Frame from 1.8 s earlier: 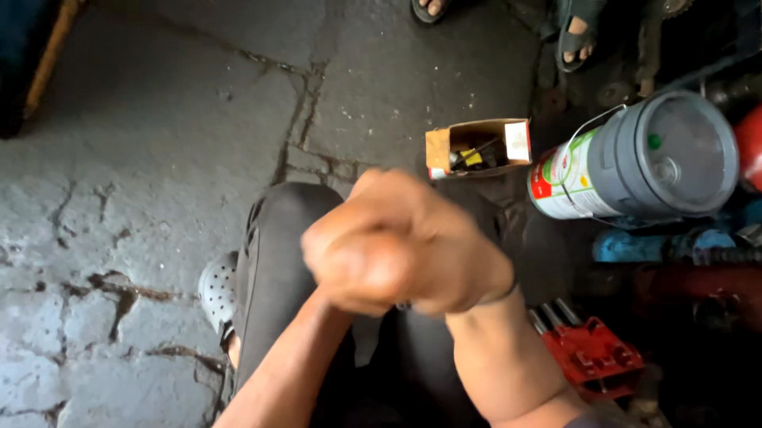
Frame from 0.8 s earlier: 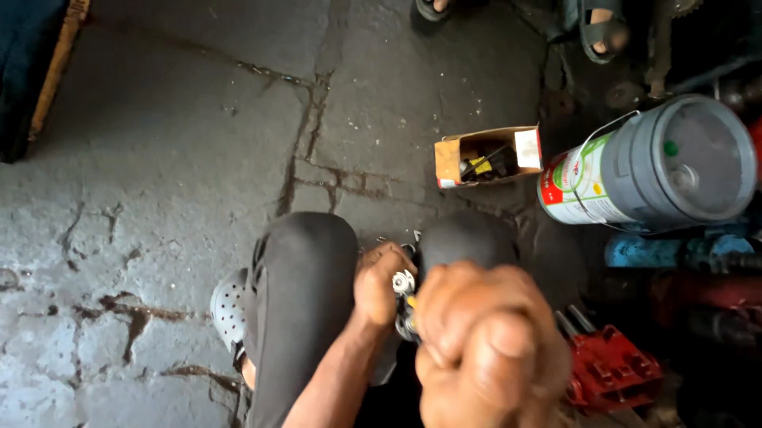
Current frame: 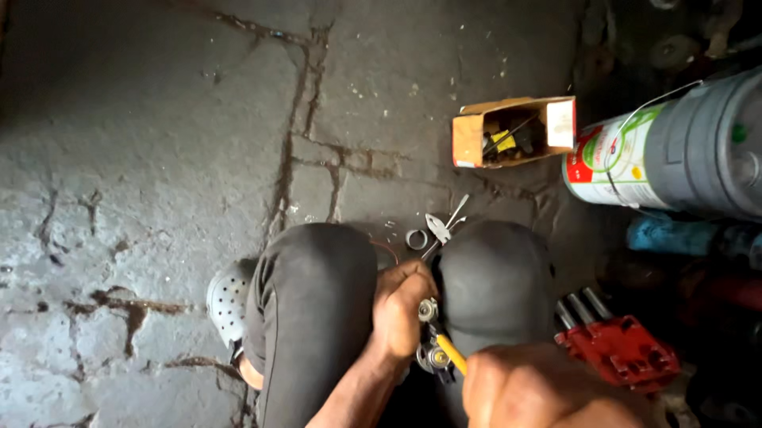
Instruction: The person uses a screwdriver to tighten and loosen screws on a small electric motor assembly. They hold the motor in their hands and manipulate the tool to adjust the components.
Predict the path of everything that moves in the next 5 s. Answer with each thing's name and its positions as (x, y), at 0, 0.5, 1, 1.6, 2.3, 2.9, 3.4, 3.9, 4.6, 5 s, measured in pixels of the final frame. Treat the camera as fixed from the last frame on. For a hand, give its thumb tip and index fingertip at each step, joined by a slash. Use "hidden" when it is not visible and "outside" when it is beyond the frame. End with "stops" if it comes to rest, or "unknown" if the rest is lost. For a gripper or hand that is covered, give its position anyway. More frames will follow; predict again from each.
twin silver motor assembly with black bracket and wires: (432, 336) (427, 347) (426, 313) (419, 310) (340, 256) (360, 192) (353, 190) (346, 191) (347, 198) (348, 209)
yellow screwdriver shaft: (451, 352) (473, 355) outside outside (454, 352) (450, 298) (456, 290) (463, 281) hidden hidden
green screwdriver handle: hidden hidden outside (536, 427) (418, 320) (441, 217) (437, 210) stops
left hand: (423, 281)/(434, 297) (424, 286)/(427, 305) (419, 267)/(427, 272) (405, 251)/(421, 267) (260, 192)/(299, 215) (350, 215)/(339, 150) (345, 208)/(322, 148) (339, 207)/(320, 158) (345, 217)/(309, 164) (355, 234)/(334, 172)
right hand: (534, 351)/(547, 382) outside outside/(585, 391) outside/(528, 372) (346, 385)/(373, 266) (386, 244)/(381, 216) (384, 247)/(374, 214) (383, 246)/(369, 219) (389, 251)/(371, 218) (393, 259)/(380, 209)

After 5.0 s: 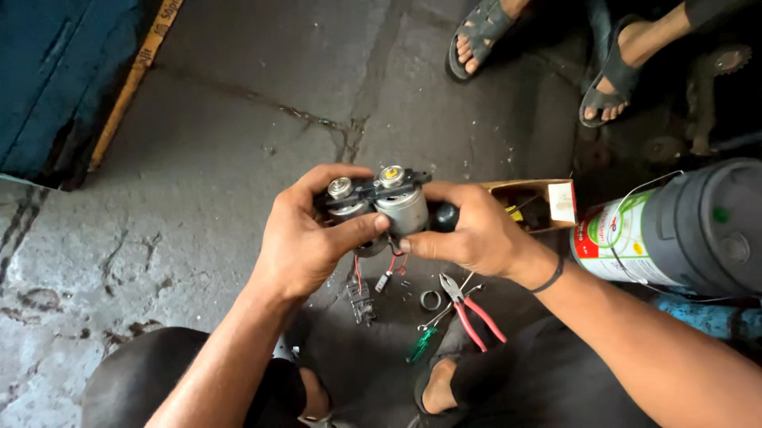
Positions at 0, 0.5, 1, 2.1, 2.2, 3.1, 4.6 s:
twin silver motor assembly with black bracket and wires: (377, 208) (387, 216) (380, 225) (325, 189) (326, 191) (292, 165) (279, 162)
yellow screwdriver shaft: hidden (471, 261) hidden (475, 233) (440, 248) (405, 219) (426, 130)
green screwdriver handle: (444, 215) (455, 206) (451, 218) (545, 147) (467, 168) (480, 151) (569, 107)
left hand: (383, 223)/(370, 180) (353, 190)/(364, 185) (352, 204)/(354, 205) (348, 213)/(330, 183) (349, 212)/(331, 187) (295, 203)/(285, 168) (283, 184)/(278, 138)
right hand: (409, 250)/(401, 215) (415, 232)/(413, 226) (414, 251)/(410, 227) (496, 171)/(498, 140) (430, 203)/(432, 205) (437, 185)/(433, 173) (570, 100)/(571, 92)

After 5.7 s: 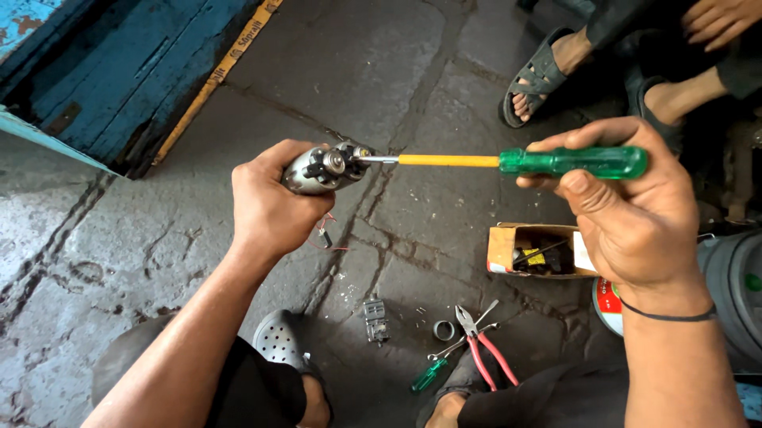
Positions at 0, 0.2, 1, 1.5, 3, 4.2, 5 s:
twin silver motor assembly with black bracket and wires: (324, 168) (323, 167) (346, 191) (348, 192) (335, 210) (356, 189) (364, 188)
yellow screwdriver shaft: (445, 160) (440, 164) (463, 175) (465, 168) (445, 156) (459, 151) (513, 143)
green screwdriver handle: (574, 163) (566, 177) (580, 160) (580, 149) (557, 102) (593, 96) (658, 92)
left hand: (324, 190)/(325, 153) (322, 191)/(322, 156) (339, 202)/(344, 168) (345, 204)/(349, 170) (349, 231)/(336, 192) (363, 215)/(349, 178) (369, 218)/(362, 186)
right hand: (570, 174)/(575, 151) (558, 192)/(568, 166) (594, 140)/(599, 139) (578, 134)/(608, 115) (456, 156)/(465, 122) (495, 127)/(501, 107) (604, 93)/(554, 113)

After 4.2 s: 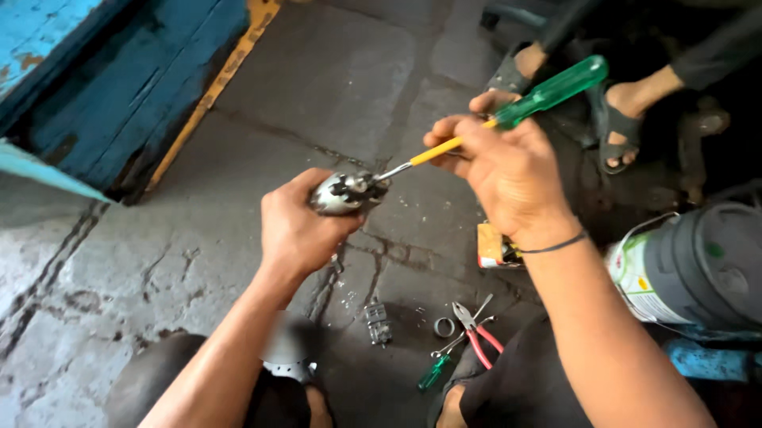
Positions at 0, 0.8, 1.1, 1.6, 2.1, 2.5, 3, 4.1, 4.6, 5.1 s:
twin silver motor assembly with black bracket and wires: (348, 193) (355, 191) (361, 194) (372, 201) (367, 221) (365, 223) (346, 202) (347, 197) (345, 193) (346, 184)
yellow screwdriver shaft: (441, 149) (488, 138) (482, 146) (518, 135) (527, 137) (526, 141) (515, 147) hidden hidden hidden
green screwdriver handle: (552, 92) (606, 84) (600, 89) (591, 109) (591, 112) (589, 115) (602, 103) (408, 203) (435, 164) (408, 209)
left hand: (356, 217)/(341, 183) (362, 219)/(353, 190) (371, 224)/(362, 195) (373, 233)/(373, 190) (364, 252)/(372, 197) (362, 255)/(369, 200) (347, 232)/(347, 185) (342, 223)/(349, 200) (332, 215)/(354, 189) (324, 216)/(366, 160)
right hand: (471, 125)/(475, 107) (561, 88)/(521, 109) (583, 89)/(518, 117) (618, 86)/(558, 112) (623, 88)/(571, 121) (614, 91)/(564, 124) (599, 94)/(555, 122) (382, 229)/(388, 198) (437, 199)/(436, 151) (413, 228)/(408, 194)

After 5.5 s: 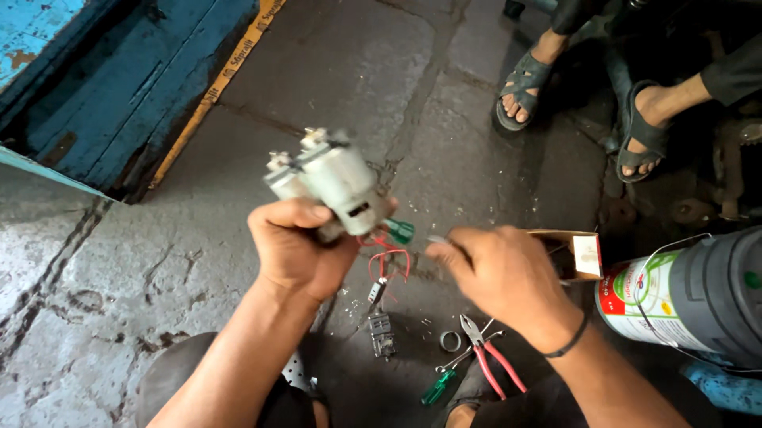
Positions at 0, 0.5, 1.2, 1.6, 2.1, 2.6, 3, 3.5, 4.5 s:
twin silver motor assembly with black bracket and wires: (327, 181) (215, 153) (247, 153) (268, 160) (292, 171) (314, 182) (310, 179) (316, 183) (323, 195)
yellow screwdriver shaft: (437, 240) (491, 181) (457, 190) (433, 203) (417, 215) (544, 156) (434, 210) (440, 216) (437, 226)
green screwdriver handle: (398, 231) (315, 182) (334, 190) (347, 198) (361, 208) (479, 242) (488, 251) hidden hidden
left hand: (313, 216)/(344, 163) (204, 183)/(229, 137) (233, 183)/(262, 134) (256, 188)/(277, 142) (279, 200)/(302, 158) (320, 215)/(318, 186) (323, 212)/(305, 182) (326, 214)/(309, 185) (336, 218)/(322, 192)
right hand: (433, 244)/(461, 255) (575, 164)/(526, 168) (528, 181)/(488, 178) (490, 201)/(461, 192) (456, 221)/(433, 209) (531, 178)/(493, 187) (453, 244)/(452, 226) (469, 243)/(461, 219) (462, 249)/(454, 230)

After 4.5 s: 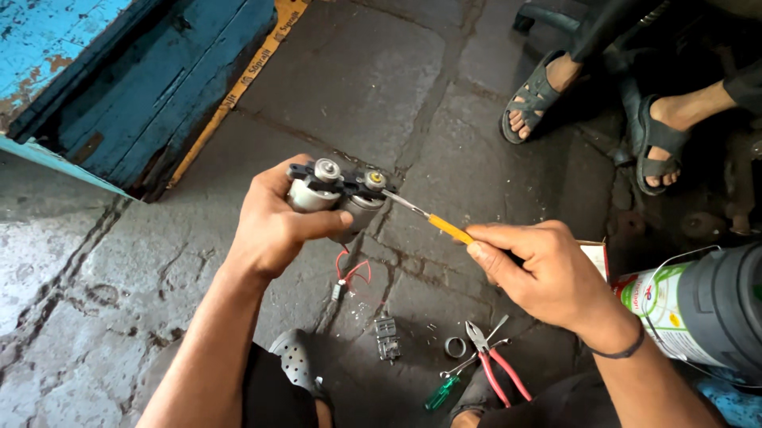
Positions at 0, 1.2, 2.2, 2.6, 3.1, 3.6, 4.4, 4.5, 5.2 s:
twin silver motor assembly with black bracket and wires: (338, 194) (360, 186) (348, 185) (350, 185) (351, 195) (352, 189) (371, 196) (369, 196) (375, 207)
yellow screwdriver shaft: (448, 227) (463, 210) (431, 225) (446, 219) (447, 224) (433, 223) (456, 222) (445, 223) (466, 229)
left hand: (350, 217)/(337, 191) (382, 200)/(364, 181) (370, 196)/(350, 175) (375, 200)/(355, 179) (374, 207)/(353, 183) (376, 198)/(354, 185) (391, 213)/(369, 189) (390, 206)/(368, 182) (392, 224)/(373, 193)
right hand: (473, 251)/(465, 232) (484, 237)/(469, 226) (443, 250)/(438, 254) (469, 240)/(455, 237) (468, 244)/(456, 239) (448, 247)/(443, 241) (481, 242)/(471, 249) (464, 246)/(464, 257) (489, 246)/(474, 256)

